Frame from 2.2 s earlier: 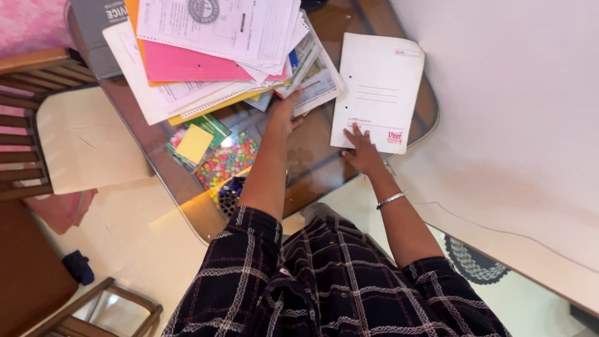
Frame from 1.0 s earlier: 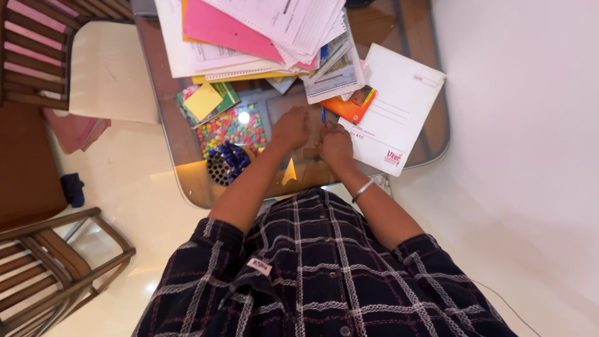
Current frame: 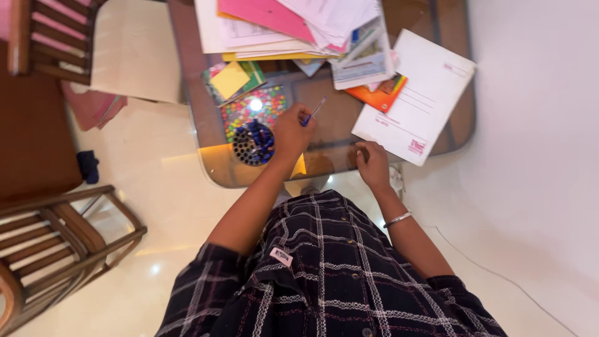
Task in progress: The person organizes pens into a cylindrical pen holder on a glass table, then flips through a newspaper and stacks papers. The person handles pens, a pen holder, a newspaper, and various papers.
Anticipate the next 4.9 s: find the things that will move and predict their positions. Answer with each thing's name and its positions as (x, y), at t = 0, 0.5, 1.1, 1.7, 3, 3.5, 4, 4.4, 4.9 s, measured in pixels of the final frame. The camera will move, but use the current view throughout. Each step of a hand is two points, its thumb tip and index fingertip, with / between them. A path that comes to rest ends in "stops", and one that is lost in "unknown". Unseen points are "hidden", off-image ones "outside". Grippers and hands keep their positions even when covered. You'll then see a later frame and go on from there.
white file folder with red print: (415, 97) (415, 97) (415, 97) (415, 97) (383, 97) (381, 82) (367, 86) stops
blue ballpoint pen: (313, 113) (200, 133) (210, 122) hidden hidden hidden hidden hidden hidden
cylindrical pen holder with blue pens: (254, 143) (254, 143) (254, 143) (252, 136) (169, 100) stops
folded newspaper with blue building advert: (363, 61) (363, 61) (363, 61) (363, 61) (363, 61) (324, 49) (299, 72) (283, 114) (293, 126)
left hand: (311, 119)/(307, 114) (199, 136)/(196, 127) (214, 126)/(214, 117) (251, 160)/(237, 114) (293, 132)/(294, 132) (317, 71)/(314, 73) (270, 86)/(274, 91) (260, 139)/(262, 140) (293, 79)/(283, 75)
right hand: (360, 152)/(359, 145) (295, 152)/(291, 147) (286, 154)/(283, 148) (276, 157)/(285, 136) (380, 147)/(394, 150) (411, 135)/(432, 134) (362, 135)/(362, 127) (316, 126)/(322, 111) (314, 134)/(316, 136)

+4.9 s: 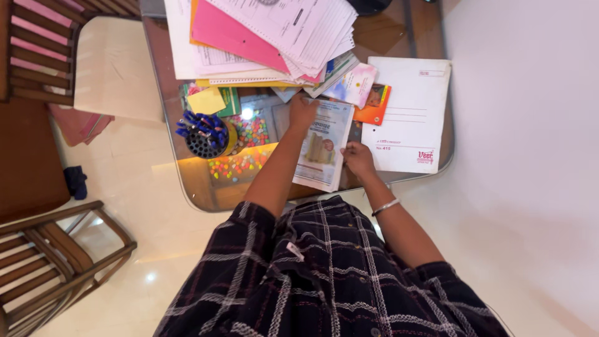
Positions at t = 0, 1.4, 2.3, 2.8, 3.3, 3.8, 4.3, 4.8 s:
cylindrical pen holder with blue pens: (209, 136) (209, 136) (209, 136) (209, 136) (240, 121) (213, 66) (206, 43) (206, 43)
folded newspaper with blue building advert: (322, 145) (352, 150) (342, 164) hidden hidden hidden hidden hidden
folded newspaper with colourful yellow advert: hidden hidden (289, 154) (332, 158) (304, 154) (296, 146) (290, 150) (284, 161)
folded newspaper with cream picture advert: hidden hidden (287, 80) (287, 80) (287, 80) (287, 80) (287, 80) (285, 60)
pile of papers and coloured folders: (262, 37) (290, 50) (299, 9) stops
left hand: (319, 99)/(308, 95) (287, 99)/(284, 92) (265, 177)/(272, 163) (298, 178)/(290, 163) (259, 143)/(221, 111) (228, 91)/(187, 55) (262, 99)/(259, 103) (284, 65)/(284, 63)
right hand: (340, 151)/(342, 152) (373, 154)/(372, 153) (349, 159)/(345, 152) (350, 163)/(342, 156) (311, 169)/(311, 159) (305, 164)/(306, 158) (285, 173)/(288, 167) (275, 182)/(279, 177)

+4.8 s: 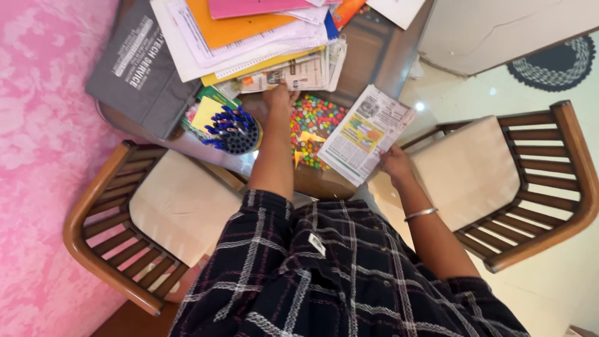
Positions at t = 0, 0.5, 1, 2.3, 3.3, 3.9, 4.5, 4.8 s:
folded newspaper with colourful yellow advert: (366, 135) (366, 119) (368, 117) (369, 119) hidden hidden hidden hidden
folded newspaper with cream picture advert: (288, 75) (286, 89) (294, 93) (308, 99) (375, 116) hidden hidden hidden
folded newspaper with green patch: hidden hidden hidden hidden (292, 92) (366, 115) (373, 121) (376, 119)
left hand: (287, 80)/(284, 79) (293, 105)/(295, 109) (300, 104)/(299, 108) (311, 115)/(313, 109) (290, 103)/(289, 110) (348, 131)/(346, 128) (316, 103)/(314, 107) (325, 118)/(324, 112)
right hand: (380, 154)/(377, 148) (385, 129)/(380, 124) (389, 126)/(390, 118) (391, 129)/(389, 122) (384, 139)/(389, 127) (406, 114)/(387, 123) (389, 136)/(383, 131) (393, 135)/(394, 128)

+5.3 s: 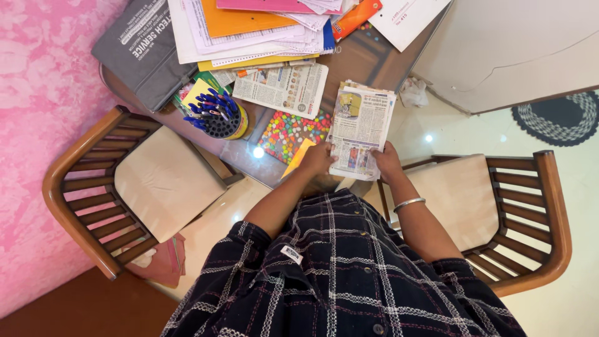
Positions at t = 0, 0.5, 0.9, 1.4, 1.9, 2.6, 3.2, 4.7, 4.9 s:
folded newspaper with cartoons: (360, 131) (366, 133) (364, 131) (374, 129) (376, 125) hidden hidden hidden hidden
folded newspaper with row of portraits: (281, 89) (274, 74) (299, 80) (326, 104) (352, 109) (348, 94) (345, 100) (360, 113) (360, 113)
folded newspaper with dense text: hidden hidden hidden hidden hidden hidden (271, 64) (283, 36) (331, 36)
left hand: (335, 157)/(333, 153) (270, 96)/(262, 90) (297, 122)/(283, 118) (294, 131)/(285, 121) (296, 115)/(298, 106) (320, 130)/(317, 119) (249, 70)/(243, 73) (273, 35)/(266, 28) (297, 42)/(294, 31)
right hand: (371, 145)/(371, 142) (382, 147)/(377, 144) (376, 146)/(374, 143) (384, 141)/(381, 139) (387, 138)/(383, 135) (373, 125)/(381, 127) (368, 148)/(382, 132) (376, 125)/(378, 117) (376, 121)/(380, 113)

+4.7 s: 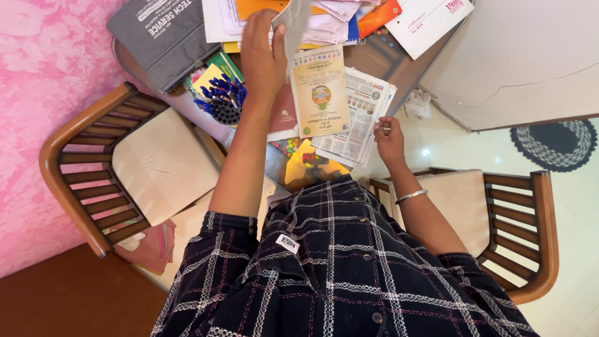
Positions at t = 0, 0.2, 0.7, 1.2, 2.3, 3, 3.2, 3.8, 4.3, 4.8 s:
folded newspaper with dense text: (293, 25) (340, 30) (350, 115) (389, 132) (363, 117) (355, 107) (354, 109) hidden hidden hidden
folded newspaper with maroon 3.99% advert: (283, 110) (283, 110) (283, 110) (283, 110) (283, 110) (290, 75) (296, 64) (380, 85) (392, 88) (374, 102)
left hand: (283, 23)/(277, 15) (306, 33)/(304, 22) (335, 79)/(336, 73) (309, 111)/(301, 109) (335, 130)/(330, 125) (283, 123)/(275, 117) (284, 116)/(281, 110) (345, 131)/(333, 122) (362, 132)/(352, 122) (336, 126)/(338, 118)
right hand: (376, 127)/(379, 120) (377, 123)/(381, 115) (370, 131)/(374, 118) (405, 136)/(408, 125) (390, 121)/(390, 112) (361, 142)/(368, 143) (359, 144)/(364, 145) (384, 126)/(381, 128) (392, 123)/(387, 115) (367, 117)/(366, 97)

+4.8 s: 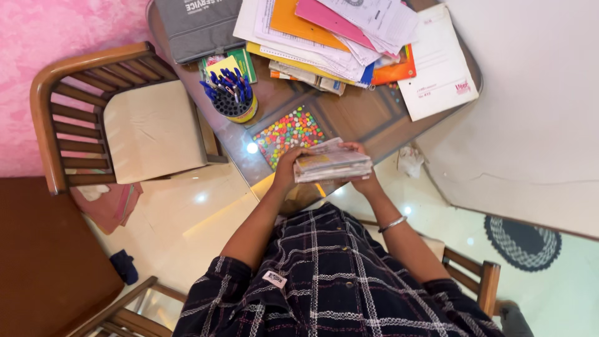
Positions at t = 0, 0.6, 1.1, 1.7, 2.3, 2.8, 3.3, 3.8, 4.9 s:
folded newspaper with maroon 3.99% advert: (332, 163) (287, 151) (269, 162) (236, 135) (236, 135) (236, 135) (236, 135) (236, 135) hidden
folded white newspaper with yellow block: hidden hidden hidden (215, 8) (215, 8) (215, 8) outside outside (276, 153)
pile of papers and coloured folders: (329, 36) (329, 36) (329, 36) (324, 22) (321, 13) (314, 6) stops
left hand: (307, 160)/(312, 153) (288, 156)/(280, 150) (303, 132)/(288, 120) (324, 56)/(285, 50) (271, 45)/(255, 43) (245, 31)/(236, 25) (224, 25)/(208, 18) outside (273, 162)/(270, 154)
right hand: (338, 163)/(343, 145) (331, 155)/(334, 145) (349, 138)/(348, 133) (383, 109)/(377, 105) (385, 111)/(381, 108) (365, 111)/(362, 106) (377, 140)/(376, 136) (361, 120)/(361, 112) (299, 164)/(302, 155)

